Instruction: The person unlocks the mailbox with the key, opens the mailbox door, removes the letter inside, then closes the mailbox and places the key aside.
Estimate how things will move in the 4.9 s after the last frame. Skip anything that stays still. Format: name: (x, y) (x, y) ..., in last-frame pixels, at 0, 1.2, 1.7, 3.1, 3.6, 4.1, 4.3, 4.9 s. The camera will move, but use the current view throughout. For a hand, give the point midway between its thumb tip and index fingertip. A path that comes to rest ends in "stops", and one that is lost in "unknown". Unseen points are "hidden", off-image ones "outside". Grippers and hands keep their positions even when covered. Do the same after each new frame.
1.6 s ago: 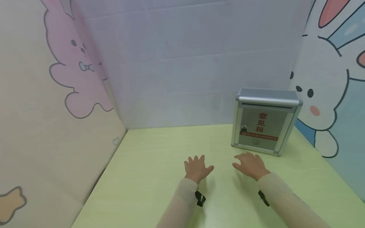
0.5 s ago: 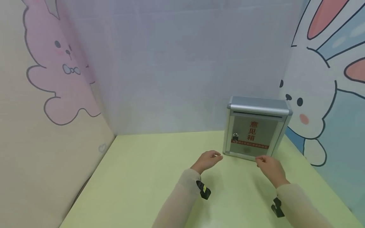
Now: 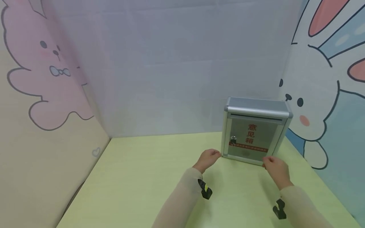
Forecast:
silver metal mailbox: (254, 132) (254, 132) (255, 132) (246, 140) (244, 141) (238, 142) (234, 144) (219, 146)
small black-headed key: (233, 141) (233, 141) (232, 141) (226, 151) (224, 154) (219, 157) (215, 159) (201, 162)
left hand: (220, 153) (226, 126) (227, 128) (218, 137) (215, 142) (206, 144) (202, 145) (188, 151)
right hand: (263, 160) (281, 138) (279, 139) unknown

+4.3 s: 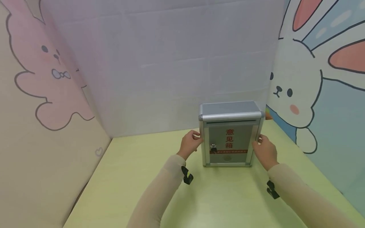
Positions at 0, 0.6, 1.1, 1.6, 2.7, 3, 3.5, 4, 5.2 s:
silver metal mailbox: (230, 134) (216, 137) (205, 139) stops
small black-headed key: (213, 149) (200, 153) (190, 156) (187, 157) stops
left hand: (201, 138) (187, 144) (177, 146) stops
right hand: (257, 137) (242, 141) (231, 142) (229, 145) (215, 157) (205, 160) (195, 163) (191, 165) (188, 164)

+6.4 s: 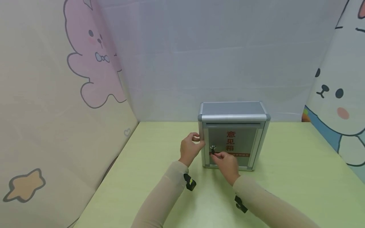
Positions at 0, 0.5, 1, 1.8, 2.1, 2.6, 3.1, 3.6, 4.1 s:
small black-headed key: (213, 151) (213, 151) (213, 151) (213, 151) (213, 153) (214, 155) (215, 158) (217, 161) (218, 164)
right hand: (212, 157) (212, 157) (212, 157) (212, 159) (213, 160) (213, 163) (215, 167) (219, 169) (220, 171)

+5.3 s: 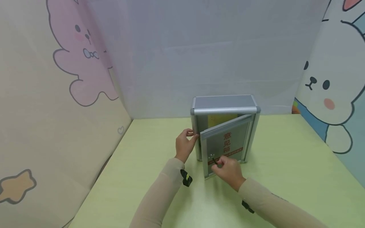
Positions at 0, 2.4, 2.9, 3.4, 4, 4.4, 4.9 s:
stack of yellow envelopes: (218, 122) hidden hidden hidden (202, 140) (199, 142) (195, 144)

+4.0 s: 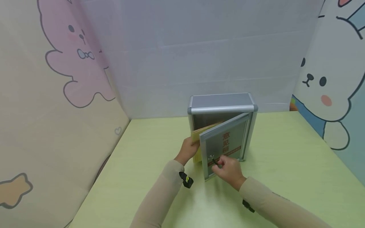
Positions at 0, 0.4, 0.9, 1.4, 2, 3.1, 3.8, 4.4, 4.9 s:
stack of yellow envelopes: (200, 140) (197, 142) (193, 144) (188, 146) (184, 150) (179, 155) (179, 157) (179, 161) (179, 163)
left hand: (201, 140) (196, 140) (190, 141) (183, 142) (178, 144) (171, 145) (169, 145) (167, 149) (167, 151)

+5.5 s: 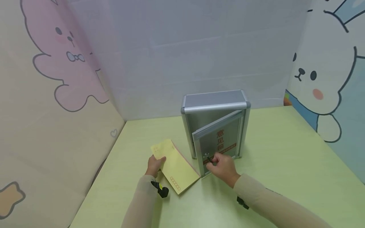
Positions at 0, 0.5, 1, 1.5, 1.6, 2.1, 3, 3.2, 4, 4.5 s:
left hand: (163, 156) (163, 159) (162, 161) (161, 165) (162, 166) (160, 166) (160, 159) (164, 155) (177, 150) (183, 142)

